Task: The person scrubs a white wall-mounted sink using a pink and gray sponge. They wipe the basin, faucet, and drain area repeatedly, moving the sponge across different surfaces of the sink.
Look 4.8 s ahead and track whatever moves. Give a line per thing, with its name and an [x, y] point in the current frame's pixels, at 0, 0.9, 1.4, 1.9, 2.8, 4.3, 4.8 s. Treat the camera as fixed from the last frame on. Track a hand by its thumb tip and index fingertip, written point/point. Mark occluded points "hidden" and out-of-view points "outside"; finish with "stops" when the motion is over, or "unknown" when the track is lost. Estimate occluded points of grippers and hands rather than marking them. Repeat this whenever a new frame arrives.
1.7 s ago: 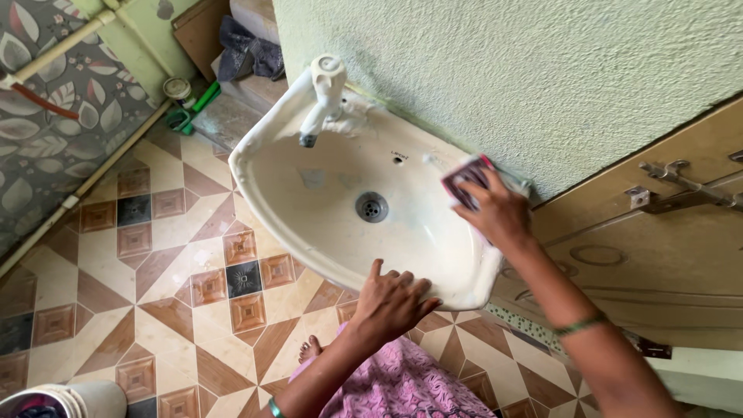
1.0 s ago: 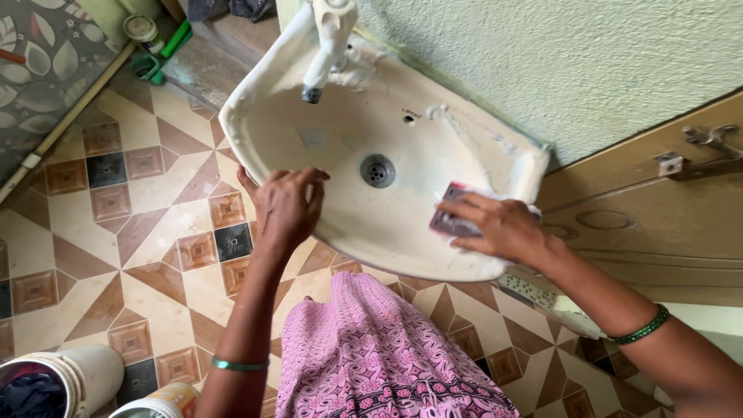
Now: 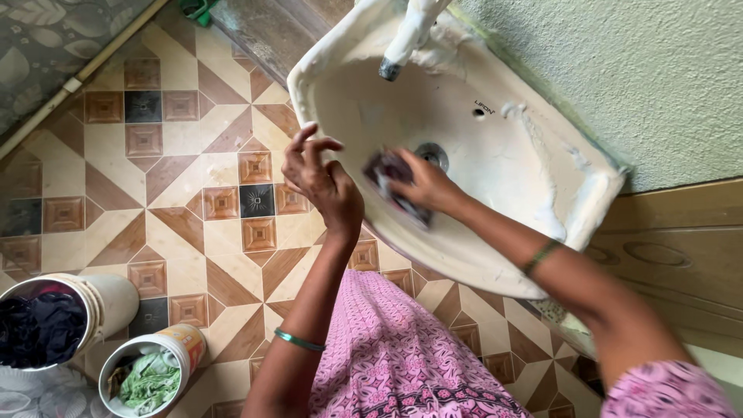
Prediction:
pink and gray scrubbing sponge: [398, 187] [420, 198] [398, 147] [538, 201] [493, 176] [552, 168] [487, 116]
left hand: [335, 164]/[341, 145] [335, 148]/[324, 108] [333, 150]/[335, 108] [334, 143]/[339, 108] [340, 137]/[344, 112] [329, 122]/[333, 87] [327, 115]/[331, 83]
right hand: [386, 187]/[389, 154] [409, 198]/[408, 167] [388, 150]/[390, 114] [514, 197]/[513, 193] [464, 195]/[463, 165] [523, 174]/[512, 149] [459, 131]/[460, 86]

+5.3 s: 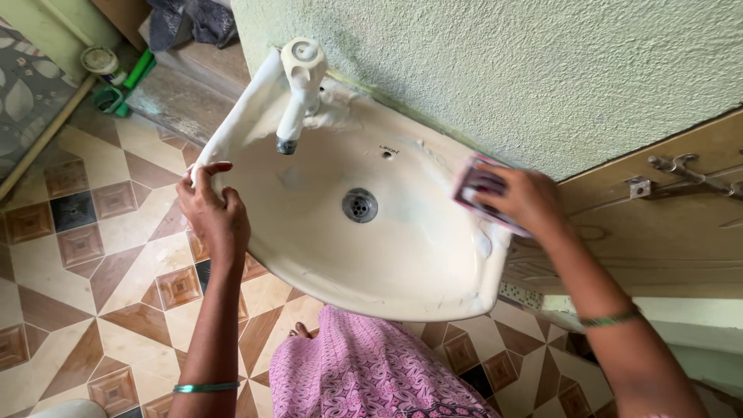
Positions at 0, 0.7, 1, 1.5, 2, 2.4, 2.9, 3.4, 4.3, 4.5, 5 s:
pink and gray scrubbing sponge: [492, 195] [502, 210] [498, 215] [487, 207] [501, 235] [388, 150] [399, 154] [385, 165] [439, 200] [477, 268] [335, 263]
left hand: [227, 195]/[225, 168] [303, 226]/[304, 218] [310, 227]/[310, 223] [324, 236]/[322, 231] [375, 252]/[368, 252] [360, 241]/[353, 230] [289, 221]/[282, 215] [266, 224]/[270, 210] [258, 239]/[270, 209] [253, 240]/[262, 208] [256, 237]/[259, 207]
right hand: [473, 203]/[484, 172] [479, 211]/[485, 185] [476, 214]/[485, 187] [468, 207]/[478, 177] [485, 239]/[485, 210] [368, 164]/[371, 130] [383, 171]/[383, 133] [374, 188]/[360, 158] [420, 208]/[415, 198] [464, 283]/[445, 250] [319, 260]/[313, 244]

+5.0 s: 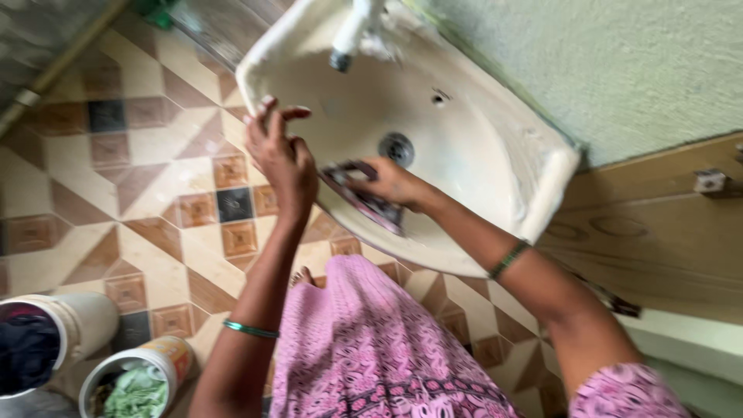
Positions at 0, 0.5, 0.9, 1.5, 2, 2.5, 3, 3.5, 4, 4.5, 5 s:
pink and gray scrubbing sponge: [361, 196] [358, 195] [361, 196] [357, 154] [356, 183] [408, 222] [325, 171] [276, 129] [386, 225] [422, 254] [388, 184]
left hand: [292, 148]/[302, 116] [275, 146]/[247, 111] [271, 144]/[250, 105] [271, 149]/[286, 124] [269, 149]/[282, 128] [271, 149]/[287, 132] [259, 143]/[226, 116] [245, 147]/[226, 132] [256, 169]/[245, 135] [285, 132]/[253, 83] [275, 149]/[289, 102]
right hand: [347, 189]/[342, 174] [346, 193]/[340, 175] [349, 192]/[338, 175] [344, 150]/[353, 119] [342, 181]/[350, 153] [387, 220]/[380, 194] [308, 159]/[312, 144] [263, 123]/[274, 83] [374, 231]/[369, 188] [406, 259]/[402, 225] [376, 187]/[383, 154]

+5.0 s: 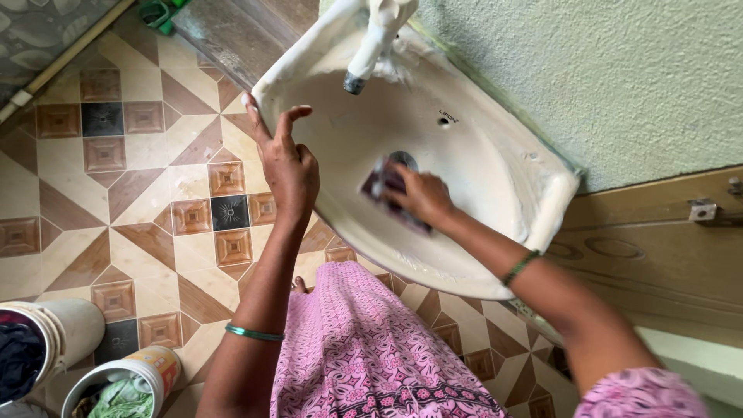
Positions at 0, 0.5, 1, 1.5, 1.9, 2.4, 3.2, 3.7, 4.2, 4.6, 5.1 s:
pink and gray scrubbing sponge: [396, 194] [401, 217] [434, 157] [439, 157] [450, 153] [442, 158] [434, 180] [373, 107] [496, 142] [451, 86] [556, 263]
left hand: [289, 156]/[305, 111] [290, 150]/[307, 120] [289, 150]/[304, 121] [289, 151]/[305, 122] [295, 151]/[311, 123] [293, 150]/[309, 123] [293, 151]/[309, 125] [297, 150]/[312, 122] [300, 150]/[316, 123] [298, 151]/[313, 123] [292, 143]/[310, 117]
right hand: [384, 196]/[392, 164] [386, 216]/[387, 181] [415, 172]/[410, 145] [422, 158]/[409, 142] [427, 161]/[417, 143] [423, 162]/[412, 148] [411, 186]/[410, 158] [363, 114]/[338, 106] [472, 152]/[478, 117] [424, 90]/[438, 67] [545, 255]/[549, 230]

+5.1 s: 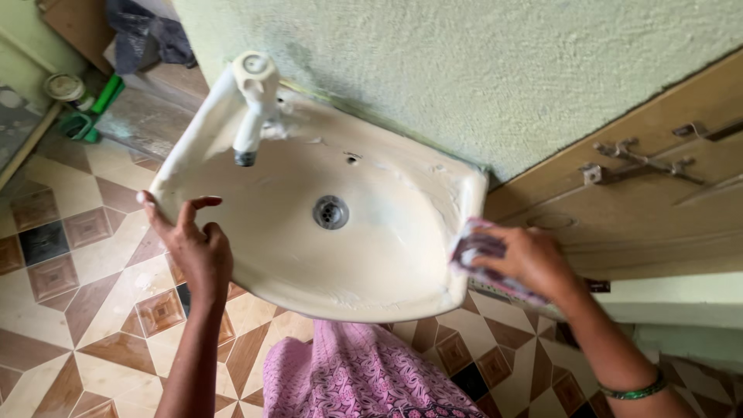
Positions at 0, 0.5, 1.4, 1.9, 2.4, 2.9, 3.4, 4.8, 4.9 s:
pink and gray scrubbing sponge: [495, 260] [484, 238] [468, 285] [475, 289] [299, 309] [353, 311] [280, 279] [390, 246] [401, 256]
left hand: [206, 229]/[215, 200] [260, 255]/[260, 239] [276, 280]/[286, 268] [277, 292]/[285, 271] [249, 308]/[229, 272] [152, 363]/[140, 332] [134, 368]/[127, 335] [248, 261]/[232, 230] [242, 264]/[229, 229]
right hand: [481, 256]/[480, 229] [460, 237]/[459, 221] [445, 298]/[436, 280] [458, 302]/[453, 271] [278, 318]/[282, 278] [330, 314]/[346, 282] [257, 283]/[285, 248] [365, 249]/[374, 223] [379, 265]/[388, 243]

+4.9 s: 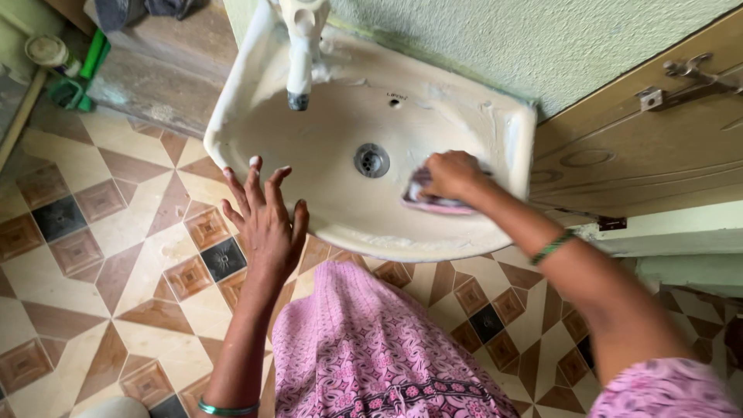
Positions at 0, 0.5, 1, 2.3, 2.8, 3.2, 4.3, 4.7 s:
pink and gray scrubbing sponge: [443, 188] [439, 187] [367, 203] [387, 196] [363, 174] [414, 203] [398, 187] [384, 179]
left hand: [301, 206]/[283, 172] [298, 205]/[284, 172] [292, 202]/[286, 173] [395, 200]/[395, 166] [385, 173]/[365, 152] [442, 204]/[422, 178] [418, 201]/[409, 169] [409, 189]/[397, 160]
right hand: [423, 199]/[428, 177] [417, 187]/[421, 169] [346, 222]/[357, 175] [484, 196]/[484, 183] [473, 206]/[470, 201] [473, 208]/[470, 206] [456, 211]/[458, 207] [460, 164]/[455, 156]

